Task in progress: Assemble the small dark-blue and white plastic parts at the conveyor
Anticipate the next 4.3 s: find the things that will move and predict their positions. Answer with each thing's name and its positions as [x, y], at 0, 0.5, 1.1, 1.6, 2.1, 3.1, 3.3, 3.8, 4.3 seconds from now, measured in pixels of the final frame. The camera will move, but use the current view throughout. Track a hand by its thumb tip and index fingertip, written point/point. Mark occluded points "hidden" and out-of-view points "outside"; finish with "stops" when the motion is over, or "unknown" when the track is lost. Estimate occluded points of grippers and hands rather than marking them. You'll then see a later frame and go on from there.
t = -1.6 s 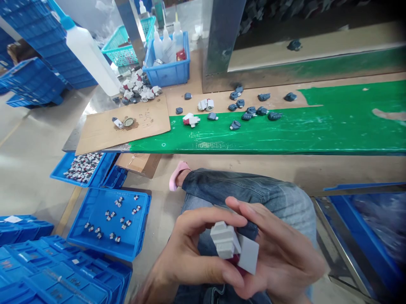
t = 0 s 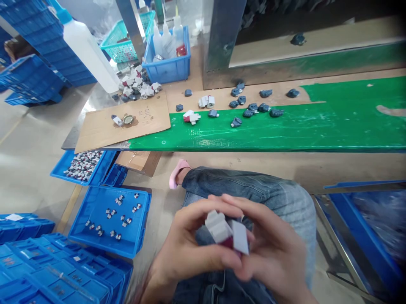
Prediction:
white and dark-blue plastic toy assembly: [227, 232] [199, 193] [207, 199] [212, 200] [209, 203] [208, 201] [209, 202] [208, 200] [138, 241]
left hand: [239, 265]/[235, 217] [176, 175]/[204, 170] [193, 182]/[208, 192] [202, 188]/[216, 192] [210, 193]/[216, 197] [203, 192]/[213, 193] [204, 193]/[213, 194] [206, 193]/[213, 194] [148, 234]/[146, 233]
right hand: [242, 288]/[228, 199] [294, 178]/[241, 159] [246, 183]/[225, 180] unknown

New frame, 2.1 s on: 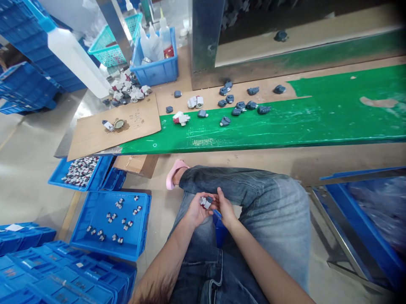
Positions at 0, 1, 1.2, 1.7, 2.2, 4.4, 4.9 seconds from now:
white and dark-blue plastic toy assembly: [206, 202] [204, 200] [205, 200] [205, 199] [134, 245] hidden hidden
left hand: [205, 192]/[212, 196] [200, 191]/[209, 191] [201, 192]/[209, 192] [202, 192]/[209, 193] [143, 237]/[143, 236] unknown
right hand: [217, 187]/[210, 198] [215, 188]/[211, 198] [215, 188]/[210, 198] [215, 187]/[209, 197] outside unknown

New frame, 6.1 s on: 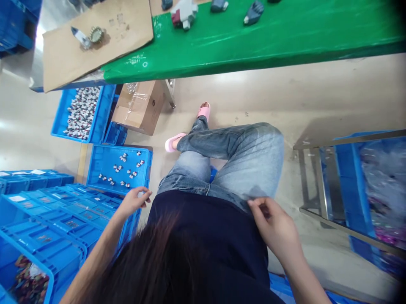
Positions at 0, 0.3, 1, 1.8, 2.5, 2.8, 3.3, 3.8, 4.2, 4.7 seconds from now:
white and dark-blue plastic toy assembly: [141, 194] [184, 173] [210, 174] [220, 179] [213, 175] [215, 181] [209, 180] stops
left hand: [153, 191]/[150, 192] [188, 175]/[189, 168] [218, 165]/[214, 171] [230, 187]/[217, 186] [222, 179]/[224, 184] [217, 180]/[226, 193] [209, 172]/[221, 188] [209, 170]/[228, 188] [209, 169]/[230, 187] [208, 170]/[223, 179]
right hand: [251, 198]/[253, 206] [210, 185]/[210, 168] [207, 183]/[212, 160] [212, 183]/[223, 163] [199, 184]/[222, 152] [198, 192]/[206, 162] [194, 187]/[200, 163] [193, 189]/[198, 163] [196, 184]/[203, 161] [195, 182]/[203, 163]

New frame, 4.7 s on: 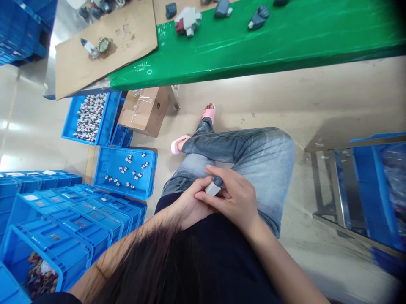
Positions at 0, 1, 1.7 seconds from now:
white and dark-blue plastic toy assembly: [214, 186] [215, 186] [205, 178]
left hand: [211, 176]/[226, 186] [205, 171]/[222, 179] [202, 174]/[213, 186]
right hand: [198, 188]/[206, 170] [199, 190]/[210, 170] [218, 181]/[216, 158]

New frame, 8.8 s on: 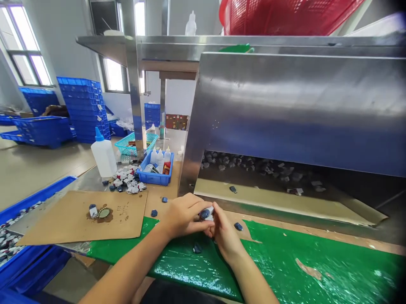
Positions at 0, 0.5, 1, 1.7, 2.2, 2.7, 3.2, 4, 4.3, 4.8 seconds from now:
white and dark-blue plastic toy assembly: [207, 215] [203, 208] [212, 204] [205, 206] [202, 204] [202, 203] [202, 202] [201, 200] [201, 199] [201, 203]
left hand: [214, 222]/[212, 205] [204, 210]/[203, 198] [199, 205]/[203, 201] [200, 206]/[203, 201] [197, 201]/[200, 194] [200, 210]/[206, 198] [197, 205]/[206, 194] [195, 201]/[196, 195] [198, 205]/[200, 193] [196, 209]/[200, 198]
right hand: [212, 201]/[205, 213] [210, 200]/[200, 211] [220, 198]/[208, 206] [209, 204]/[203, 197] [197, 211]/[197, 201] [201, 206]/[197, 205] [200, 208]/[197, 204] [201, 207]/[198, 208] [201, 207]/[197, 208] [209, 201]/[203, 214]

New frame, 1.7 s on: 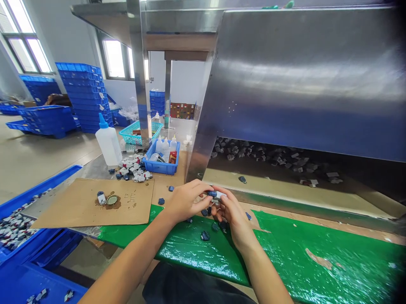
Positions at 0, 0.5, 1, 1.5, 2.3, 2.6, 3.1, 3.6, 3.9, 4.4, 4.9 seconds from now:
white and dark-blue plastic toy assembly: [216, 197] [212, 195] [212, 194] [213, 193] [211, 191] [211, 190] [211, 194] [211, 193] [210, 193] [212, 195] [214, 195]
left hand: [210, 196]/[213, 192] [208, 192]/[210, 185] [211, 201]/[216, 189] [208, 196]/[217, 185] [205, 191]/[206, 185] [208, 196]/[210, 183] [205, 199]/[210, 189] [207, 200]/[209, 189] [208, 200]/[208, 190] [203, 198]/[210, 191] [207, 199]/[213, 190]
right hand: [220, 194]/[212, 188] [207, 201]/[207, 191] [212, 197]/[207, 195] [211, 198]/[207, 195] [211, 198]/[208, 198] [212, 198]/[207, 199] [220, 192]/[212, 204] [224, 194]/[225, 187] [218, 198]/[218, 188] [220, 196]/[220, 188] [220, 195]/[222, 189]

